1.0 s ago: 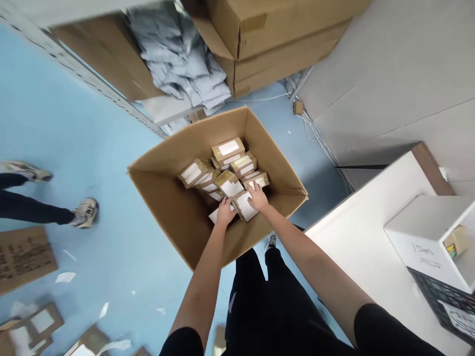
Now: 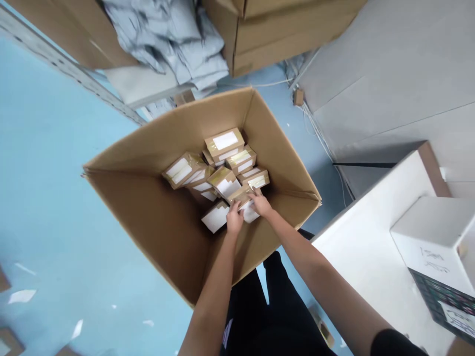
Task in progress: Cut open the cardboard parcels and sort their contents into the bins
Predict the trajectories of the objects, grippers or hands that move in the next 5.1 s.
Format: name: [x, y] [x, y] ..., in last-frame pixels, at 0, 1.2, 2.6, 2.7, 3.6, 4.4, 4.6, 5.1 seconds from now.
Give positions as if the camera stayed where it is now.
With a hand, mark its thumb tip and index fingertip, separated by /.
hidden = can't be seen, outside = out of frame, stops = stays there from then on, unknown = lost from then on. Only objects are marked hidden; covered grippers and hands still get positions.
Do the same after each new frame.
small cardboard parcel with white label: [248, 209] [405, 318] [402, 304] [402, 309] [397, 309] [395, 317] [400, 319] [399, 314]
black and yellow utility knife: hidden outside outside [420, 355] hidden outside outside outside
left hand: [241, 210]/[241, 201] [417, 323]/[414, 311] [390, 304]/[409, 294] [389, 312]/[409, 297] [387, 319]/[399, 302] [391, 322]/[397, 307] [399, 326]/[405, 311] [394, 320]/[399, 310]
right hand: [252, 206]/[245, 195] [398, 331]/[405, 316] [413, 349]/[414, 339] [402, 345]/[400, 337] unknown

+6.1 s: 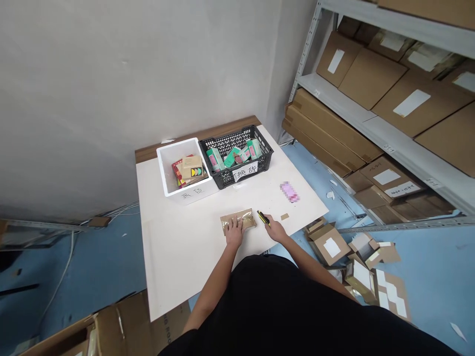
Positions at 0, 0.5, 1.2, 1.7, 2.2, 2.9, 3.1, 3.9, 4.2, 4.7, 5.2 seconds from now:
small cardboard parcel with white label: [238, 221] [238, 221] [234, 220] [233, 223] [234, 228] [235, 227] [239, 224] [221, 241] [201, 257] [205, 241] [212, 232]
black and yellow utility knife: [264, 219] [257, 224] [252, 205] [249, 211] [249, 214] [256, 227] [256, 216] [230, 227] [216, 235] [215, 229] [207, 221]
left hand: [244, 228]/[242, 219] [245, 228]/[243, 219] [229, 233]/[227, 224] [231, 238]/[237, 224] [237, 235]/[232, 224] [238, 234]/[233, 223] [241, 229]/[235, 223] [215, 253]/[213, 240] [197, 267]/[187, 252] [211, 251]/[200, 234] [215, 239]/[209, 225]
right hand: [267, 225]/[264, 216] [260, 232]/[256, 223] [243, 214]/[252, 202] [242, 224]/[249, 207] [252, 218]/[249, 210] [259, 229]/[254, 221] [254, 223]/[258, 212] [228, 226]/[229, 231] [214, 236]/[216, 240] [214, 234]/[216, 231] [211, 226]/[208, 219]

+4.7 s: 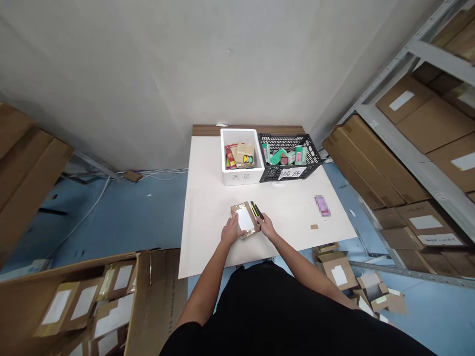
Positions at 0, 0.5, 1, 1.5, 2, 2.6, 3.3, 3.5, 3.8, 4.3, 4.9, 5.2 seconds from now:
small cardboard parcel with white label: [244, 220] [249, 215] [252, 212] [256, 216] [257, 215] [258, 215] [258, 216] [255, 215] [260, 219] [254, 215] stops
black and yellow utility knife: [257, 212] [249, 203] [264, 226] [277, 222] [276, 220] [275, 218] [276, 220] [274, 212] [274, 205] [277, 205] [277, 213] [274, 214]
left hand: [245, 231]/[238, 212] [250, 222]/[246, 207] [251, 221]/[247, 206] [258, 224]/[253, 217] [257, 223]/[258, 213] [257, 223]/[258, 214] [251, 220]/[254, 209] [247, 225]/[248, 214] [243, 228]/[252, 217] [254, 227]/[255, 217] [258, 225]/[258, 216] [258, 224]/[259, 216]
right hand: [257, 215]/[256, 214] [252, 208]/[249, 201] [267, 231]/[263, 224] [277, 227]/[279, 219] [278, 226]/[277, 217] [276, 226]/[275, 217] [271, 223]/[280, 217] [264, 215]/[276, 211] [266, 207]/[277, 203] [267, 212]/[280, 203] [279, 217]/[276, 210] [278, 220]/[275, 212]

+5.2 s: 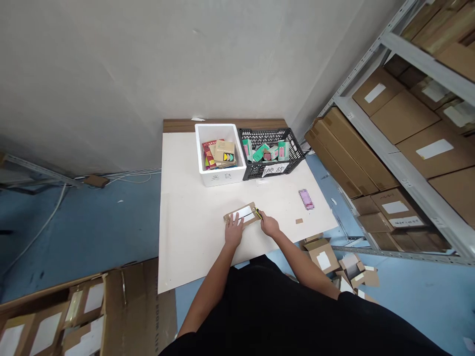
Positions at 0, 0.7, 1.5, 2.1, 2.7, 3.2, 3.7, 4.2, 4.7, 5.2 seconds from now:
small cardboard parcel with white label: [241, 216] [244, 215] [255, 218] [256, 220] [257, 219] [260, 219] [263, 217] [258, 223] stops
black and yellow utility knife: [259, 215] [281, 222] [282, 213] stops
left hand: [243, 226]/[244, 218] [238, 218]/[232, 207] [253, 221]/[244, 221] [250, 227]/[248, 227] [247, 225]/[246, 221] [250, 225]/[248, 220] [254, 224]/[252, 218] [249, 229]/[247, 224] [256, 235]/[259, 226] [262, 243]/[260, 232]
right hand: [263, 221]/[259, 212] [282, 218]/[280, 224] [260, 218]/[263, 208] [259, 217]/[262, 206] [261, 221]/[264, 204] [268, 220]/[266, 203] unknown

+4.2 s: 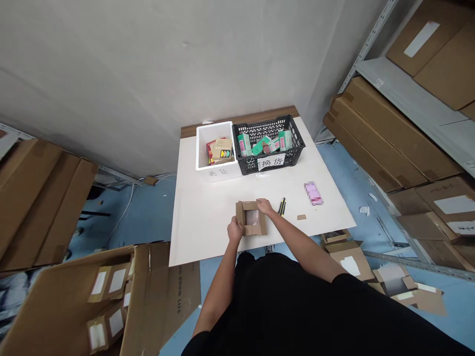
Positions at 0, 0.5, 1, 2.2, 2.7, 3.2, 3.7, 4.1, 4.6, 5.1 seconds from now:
small cardboard parcel with white label: [251, 218] [254, 218] [251, 219] [239, 214] [229, 216] [231, 222] stops
translucent white packing wrap: [252, 218] [252, 218] [252, 218] [227, 217] [209, 219] [213, 220] [219, 215] [215, 214] [214, 217] [211, 217]
left hand: [239, 223]/[239, 218] [247, 229]/[252, 221] [252, 237]/[252, 226] [236, 233]/[239, 232] [227, 233]/[226, 222] [225, 225]/[228, 205] [225, 219]/[227, 200] stops
right hand: [258, 203]/[255, 202] [261, 209]/[258, 205] [258, 213]/[251, 201] [240, 215]/[233, 201] [232, 217]/[225, 205] [234, 225]/[232, 212] [233, 225]/[233, 211] [234, 225]/[232, 214] [234, 222]/[234, 218] [233, 226]/[233, 224]

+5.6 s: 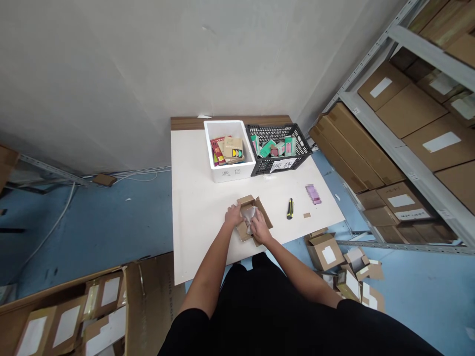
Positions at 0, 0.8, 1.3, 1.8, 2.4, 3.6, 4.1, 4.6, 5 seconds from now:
small cardboard parcel with white label: [251, 220] [251, 219] [251, 220] [247, 224] [216, 222] stops
translucent white packing wrap: [249, 217] [248, 220] [247, 222] [258, 214] [256, 222] [267, 202] [266, 206] [261, 217] [261, 217]
small orange product box: hidden hidden hidden hidden [260, 205] [260, 204] [255, 201] [250, 198] [265, 190]
left hand: [245, 219]/[240, 202] [245, 217]/[241, 202] [245, 219]/[241, 203] [238, 215]/[236, 202] [209, 215]/[209, 202] [254, 218]/[252, 209] unknown
right hand: [251, 225]/[249, 221] [257, 223]/[254, 217] [250, 232]/[246, 219] [257, 220]/[254, 216] [262, 230]/[259, 216] [279, 214]/[284, 204] [272, 222]/[265, 207] [271, 207]/[267, 197] [276, 196]/[269, 187]

